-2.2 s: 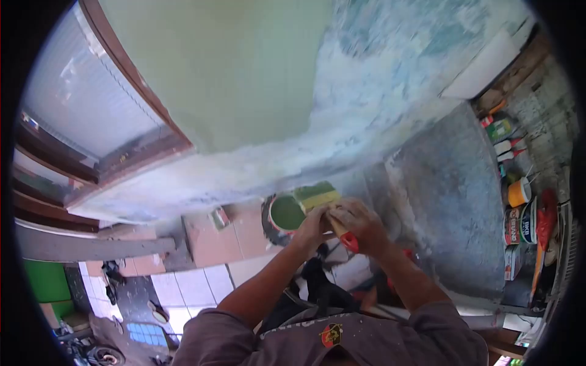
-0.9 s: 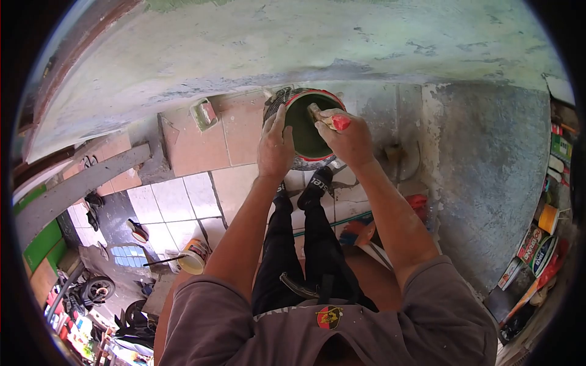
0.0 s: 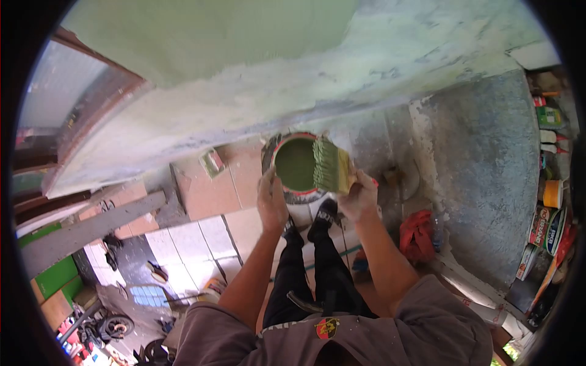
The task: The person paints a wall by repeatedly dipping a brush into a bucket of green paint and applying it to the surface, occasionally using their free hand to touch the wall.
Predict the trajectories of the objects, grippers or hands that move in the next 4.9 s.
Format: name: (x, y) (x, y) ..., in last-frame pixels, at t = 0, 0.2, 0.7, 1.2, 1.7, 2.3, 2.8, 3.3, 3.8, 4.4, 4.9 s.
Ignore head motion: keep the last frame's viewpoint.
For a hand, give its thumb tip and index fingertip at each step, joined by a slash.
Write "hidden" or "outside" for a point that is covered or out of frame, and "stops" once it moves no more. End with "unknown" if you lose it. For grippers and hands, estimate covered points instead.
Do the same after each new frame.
wide paintbrush with red-tipped wooden handle: (341, 170) (386, 156) hidden hidden hidden hidden hidden hidden hidden hidden hidden
left hand: (276, 179)/(273, 167) (303, 176)/(302, 161) unknown
right hand: (360, 171)/(348, 164) (409, 156)/(397, 142) unknown

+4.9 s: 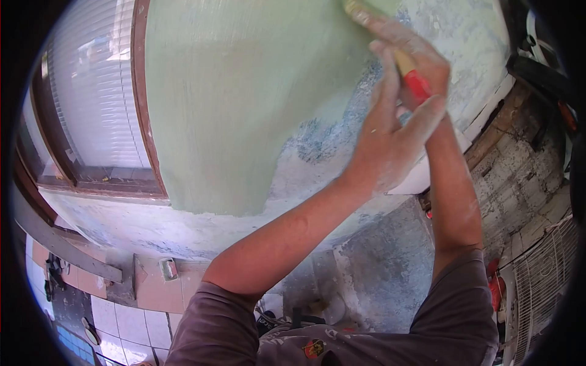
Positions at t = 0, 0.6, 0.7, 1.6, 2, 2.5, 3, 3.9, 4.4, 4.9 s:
wide paintbrush with red-tipped wooden handle: (385, 38) (313, 176) (332, 136) (307, 189) outside (299, 178) (266, 261) (234, 273) (254, 278) (259, 275)
left hand: (436, 102)/(379, 55) (343, 214)/(316, 185) (376, 173)/(343, 141) (332, 223)/(312, 195) (495, 39)/outside (314, 223)/(299, 197) (269, 286)/(265, 271) (237, 288)/(235, 280) (254, 294)/(250, 280) (269, 300)/(270, 286)
right hand: (381, 52)/(374, 27) (313, 186)/(304, 175) (337, 139)/(321, 128) (311, 195)/(297, 180) outside (302, 189)/(287, 176) (264, 264)/(262, 257) (233, 277)/(231, 272) (261, 274)/(260, 272) (269, 275)/(262, 269)

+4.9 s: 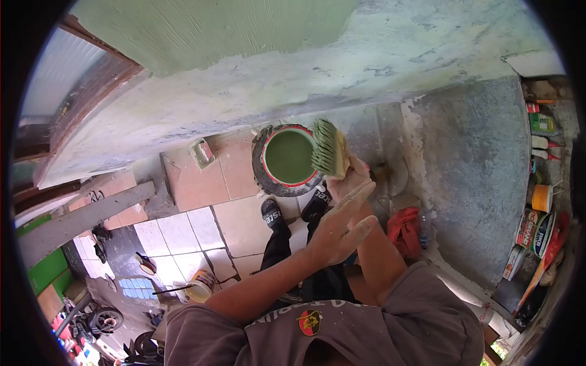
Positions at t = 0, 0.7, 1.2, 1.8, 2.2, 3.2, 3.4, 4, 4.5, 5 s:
wide paintbrush with red-tipped wooden handle: (336, 154) (287, 152) (318, 153) (339, 151) (482, 61) (498, 17) (434, 60) hidden hidden (519, 39)
left hand: (369, 220)/(367, 186) (297, 174)/(289, 159) (345, 196)/(333, 165) (389, 233)/(392, 193) (467, 159)/(444, 96) (517, 70)/(467, 11) (442, 81)/(410, 62) unknown
right hand: (354, 155)/(341, 143) (291, 155)/(284, 148) (327, 155)/(322, 144) (356, 154)/(346, 143) (490, 93)/(494, 57) (492, 39)/(495, 14) (436, 85)/(429, 55) unknown

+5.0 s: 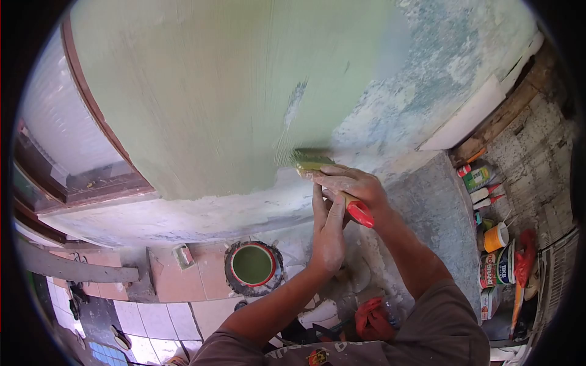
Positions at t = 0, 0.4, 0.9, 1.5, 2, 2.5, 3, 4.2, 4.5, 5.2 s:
wide paintbrush with red-tipped wooden handle: (330, 183) (474, 21) (310, 193) (300, 211) (309, 183) (298, 204) (317, 177) (355, 110) (287, 210) (317, 96)
left hand: (337, 191)/(319, 176) (496, 50)/(429, 4) (321, 212)/(303, 189) (310, 219)/(296, 208) (318, 194)/(305, 177) (297, 221)/(289, 205) (329, 206)/(309, 175) (355, 150)/(321, 95) (291, 224)/(285, 208) (312, 113)/(316, 90)
right hand: (332, 196)/(320, 175) (439, 38)/outside (312, 204)/(305, 191) (303, 217)/(296, 206) (312, 191)/(306, 175) (298, 216)/(291, 206) (314, 189)/(314, 176) (323, 125)/(315, 101) (286, 224)/(279, 209) (323, 107)/(295, 83)

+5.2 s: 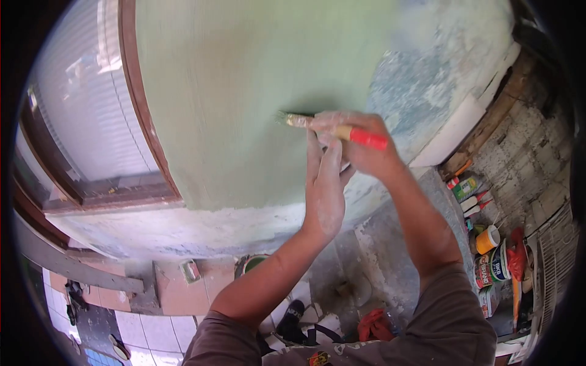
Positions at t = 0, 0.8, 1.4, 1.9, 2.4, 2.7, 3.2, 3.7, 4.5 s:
wide paintbrush with red-tipped wooden handle: (328, 127) (294, 197) (282, 222) (297, 131) (290, 150) (286, 161) (282, 279) (345, 263) (512, 89)
left hand: (328, 138)/(327, 123) outside (276, 231)/(279, 222) (276, 141)/(299, 129) outside (274, 167)/(285, 151) (270, 273)/(285, 268) (330, 259)/(344, 257) (514, 62)/(496, 73)
right hand: (332, 134)/(315, 119) outside (281, 236)/(276, 226) (299, 138)/(287, 132) outside (286, 177)/(277, 162) (284, 292)/(276, 280) (358, 291)/(359, 275) (514, 106)/(529, 82)

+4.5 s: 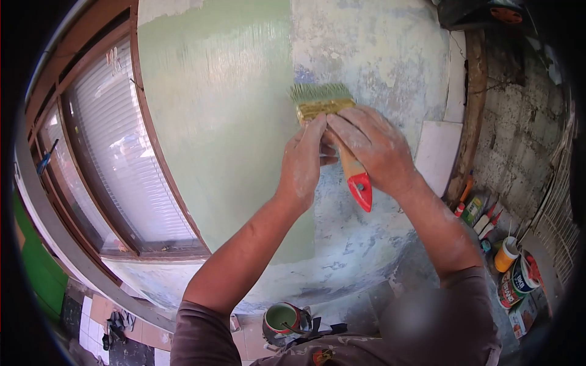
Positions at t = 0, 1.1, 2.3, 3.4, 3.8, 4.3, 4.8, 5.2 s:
wide paintbrush with red-tipped wooden handle: (333, 135) (331, 19) (318, 4) (304, 12) (311, 46) (314, 84) (310, 24) (313, 85)
left hand: (317, 116)/(334, 125) (338, 38)/(311, 8) (339, 25)/outside (332, 27)/(321, 3) (331, 71)/(328, 43) (340, 99)/(331, 70) (337, 41)/(332, 23) (328, 113)/(329, 96)
right hand: (346, 144)/(335, 118) (336, 28)/(325, 12) (323, 11)/(315, 0) (318, 19)/(314, 15) (313, 53)/(308, 45) (325, 90)/(318, 83) (325, 32)/(324, 23) (316, 94)/(312, 86)

